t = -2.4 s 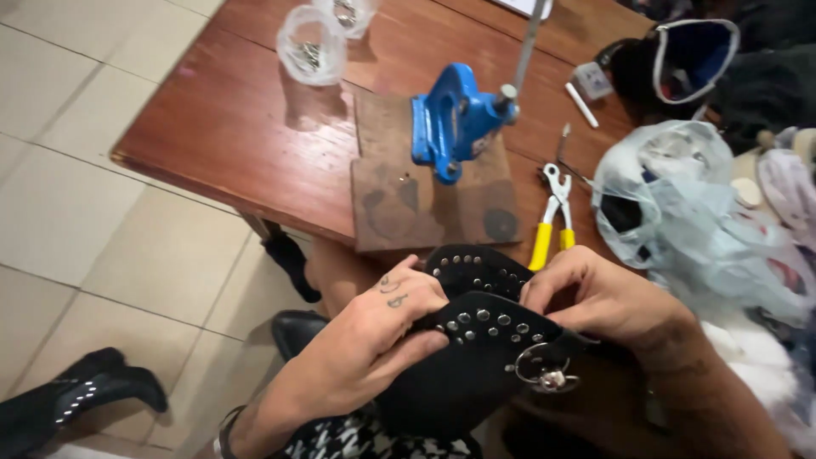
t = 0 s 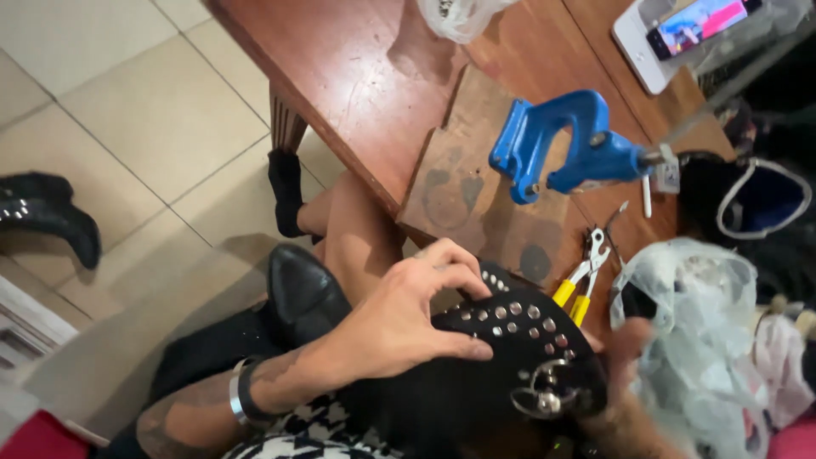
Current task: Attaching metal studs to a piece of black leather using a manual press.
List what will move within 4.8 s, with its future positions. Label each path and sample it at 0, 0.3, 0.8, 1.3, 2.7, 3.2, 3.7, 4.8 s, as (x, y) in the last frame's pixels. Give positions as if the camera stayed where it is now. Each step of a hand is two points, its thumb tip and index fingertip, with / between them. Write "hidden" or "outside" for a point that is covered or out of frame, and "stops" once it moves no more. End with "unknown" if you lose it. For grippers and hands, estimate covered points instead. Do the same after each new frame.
black studded leather boot with metal ring: (491, 372) (476, 391) (494, 373) (412, 269) (373, 234) (401, 245) (431, 306) (490, 332)
left hand: (481, 361)/(485, 303) (488, 379)/(479, 331) (461, 379)/(446, 338) (374, 238)/(380, 227) (333, 211)/(336, 196) (363, 220)/(358, 206) (443, 336)/(428, 319) (545, 299)/(543, 279)

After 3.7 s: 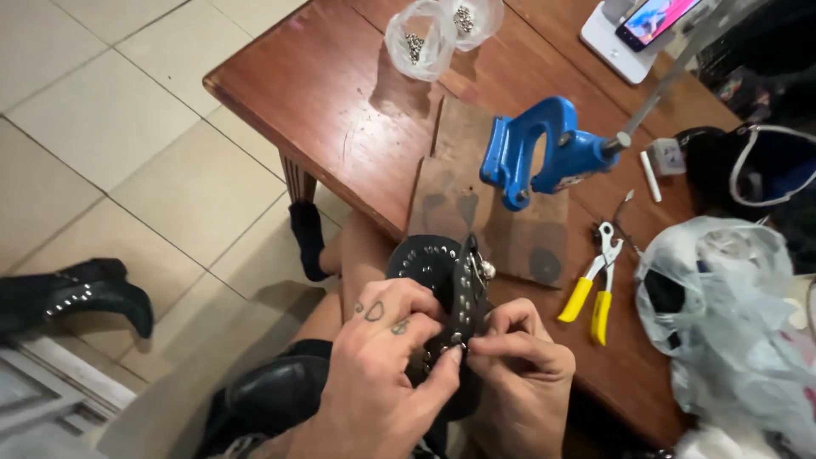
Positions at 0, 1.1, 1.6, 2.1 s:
black studded leather boot with metal ring: (440, 325) (511, 349) (542, 269) (542, 245)
left hand: (454, 352)/(438, 337) (553, 310)/(551, 291) (561, 206)/(544, 188) (567, 181)/(576, 152)
right hand: (465, 358)/(474, 344) (586, 275)/(580, 269) (600, 192)/(590, 193) (583, 174)/(575, 172)

